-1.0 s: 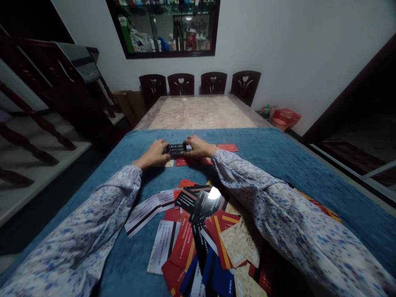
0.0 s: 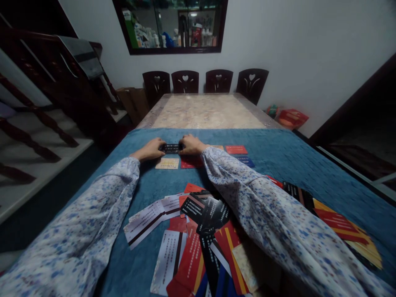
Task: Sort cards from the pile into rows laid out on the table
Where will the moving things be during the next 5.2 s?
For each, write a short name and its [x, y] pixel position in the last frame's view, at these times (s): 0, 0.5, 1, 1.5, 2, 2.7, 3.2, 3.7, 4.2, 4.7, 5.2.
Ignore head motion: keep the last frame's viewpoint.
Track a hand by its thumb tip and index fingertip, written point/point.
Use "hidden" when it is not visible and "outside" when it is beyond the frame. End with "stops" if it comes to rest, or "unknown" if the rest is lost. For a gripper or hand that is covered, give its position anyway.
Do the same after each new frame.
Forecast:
left hand: [164, 154]/[168, 147] [164, 154]/[168, 148] [164, 154]/[167, 153] [163, 154]/[168, 151] [159, 153]/[161, 149] [147, 181]/[151, 171] [140, 205]/[145, 193] [142, 235]/[143, 221] [143, 241]/[145, 232] [138, 244]/[147, 233] [131, 234]/[143, 227]
right hand: [179, 153]/[180, 147] [180, 154]/[180, 149] [180, 154]/[179, 149] [181, 154]/[179, 150] [178, 153]/[176, 148] [167, 174]/[168, 176] [161, 203]/[155, 198] [159, 223]/[154, 212] [158, 225]/[160, 220] [157, 225]/[165, 223] [157, 213]/[153, 214]

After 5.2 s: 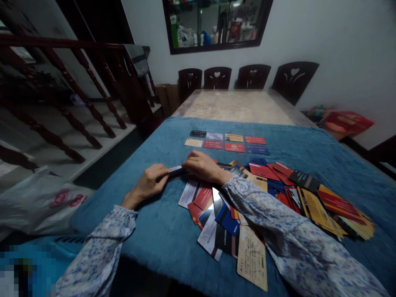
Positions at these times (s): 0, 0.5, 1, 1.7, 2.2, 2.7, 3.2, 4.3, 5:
pale lavender card: [175, 169] [177, 168] [176, 168] [176, 166] [176, 164] [178, 164] [180, 163] [203, 147] [211, 137]
left hand: [168, 175]/[174, 175] [168, 170]/[173, 167] [170, 169]/[172, 163] [170, 173]/[173, 159] [169, 172]/[170, 157] [171, 171]/[172, 158] [172, 169]/[175, 159] [194, 153]/[199, 145] [202, 143]/[205, 137]
right hand: [184, 167]/[181, 169] [188, 166]/[180, 163] [187, 171]/[179, 160] [188, 169]/[181, 157] [188, 168]/[182, 155] [188, 170]/[186, 158] [189, 168]/[189, 157] [211, 154]/[212, 147] [218, 144]/[218, 138]

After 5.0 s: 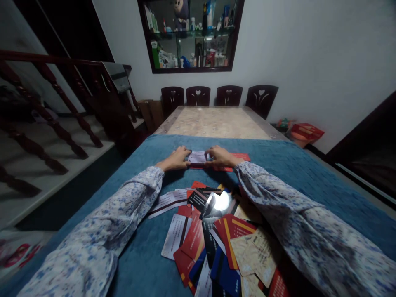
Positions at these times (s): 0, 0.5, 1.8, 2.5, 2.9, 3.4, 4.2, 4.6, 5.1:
pale lavender card: [197, 157] [200, 153] [201, 154] [202, 154] [203, 155] [207, 155] stops
left hand: [188, 164]/[191, 157] [192, 158]/[194, 153] [192, 158]/[194, 155] [192, 156]/[194, 154] [193, 152]/[195, 156] [201, 162]/[200, 166] [228, 178]/[228, 179] [233, 185]/[240, 187] [236, 186]/[240, 186]
right hand: [205, 164]/[205, 157] [206, 159]/[207, 153] [206, 159]/[207, 155] [206, 159]/[207, 150] [212, 155]/[210, 154] [220, 158]/[219, 158] [245, 172]/[245, 173] [256, 186]/[253, 185] [257, 195]/[246, 190]

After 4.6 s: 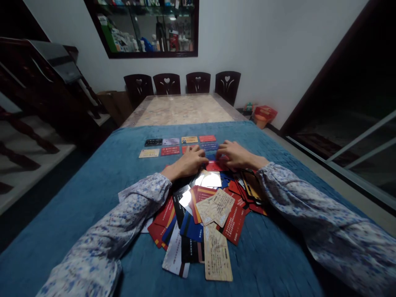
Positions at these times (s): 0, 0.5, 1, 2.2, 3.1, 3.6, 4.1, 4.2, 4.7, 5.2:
red card with gold emblem: [214, 166] [212, 166] [208, 164] [207, 161] [207, 157] [207, 154] [211, 150] [212, 150] [208, 155] [204, 155]
left hand: [200, 164]/[207, 165] [204, 165]/[208, 164] [199, 162]/[204, 162] [197, 161]/[201, 165] [194, 159]/[201, 159] [195, 159]/[201, 159] [197, 156]/[201, 155] [197, 155]/[201, 153] [202, 157]/[207, 154] [195, 158]/[203, 153]
right hand: [219, 162]/[218, 161] [220, 168]/[212, 166] [214, 167]/[208, 162] [217, 161]/[209, 162] [216, 159]/[213, 161] [215, 155]/[213, 157] [214, 147]/[211, 147] [214, 147]/[211, 147] [207, 153]/[207, 154] [212, 155]/[208, 152]

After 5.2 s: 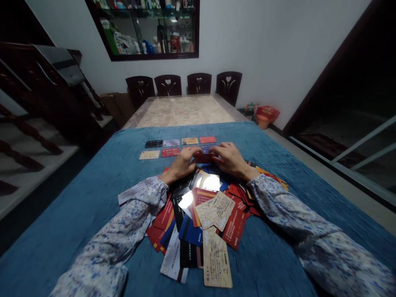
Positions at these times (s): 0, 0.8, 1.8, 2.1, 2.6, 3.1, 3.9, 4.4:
red card with gold emblem: [204, 157] [203, 154] [205, 154] [205, 154] [204, 153] [203, 153] [193, 148] [191, 149]
left hand: [195, 160]/[203, 155] [191, 158]/[200, 151] [193, 159]/[198, 150] [194, 161]/[198, 148] [194, 161]/[197, 150] [193, 161]/[197, 150] [184, 155]/[187, 147] [183, 155]/[185, 149]
right hand: [212, 157]/[207, 154] [213, 158]/[208, 150] [213, 159]/[211, 150] [214, 159]/[210, 149] [212, 160]/[209, 149] [211, 161]/[208, 150] [202, 154]/[200, 147] [199, 154]/[199, 148]

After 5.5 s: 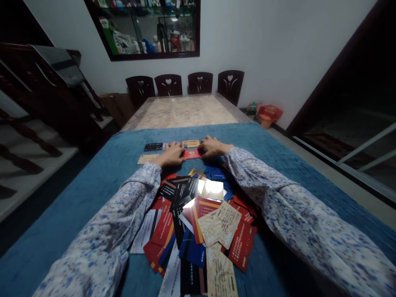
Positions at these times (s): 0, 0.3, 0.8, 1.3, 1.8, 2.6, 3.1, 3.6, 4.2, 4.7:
black card with bronze stripe: hidden hidden hidden hidden [248, 169] [248, 169] [248, 171] [243, 167] [238, 168] [236, 167]
left hand: [185, 159]/[184, 157] [185, 160]/[183, 158] [185, 159]/[183, 158] [185, 159]/[184, 157] [192, 156]/[194, 152] [226, 167]/[231, 161] [233, 175]/[253, 174] [229, 175]/[243, 174] [233, 174]/[231, 175] [230, 167]/[232, 169]
right hand: [199, 161]/[200, 155] [199, 161]/[199, 155] [200, 161]/[200, 154] [200, 159]/[199, 150] [216, 153]/[212, 149] [251, 160]/[248, 161] [254, 166]/[245, 165] [252, 169]/[243, 168] [244, 171]/[239, 171] [250, 167]/[240, 166]

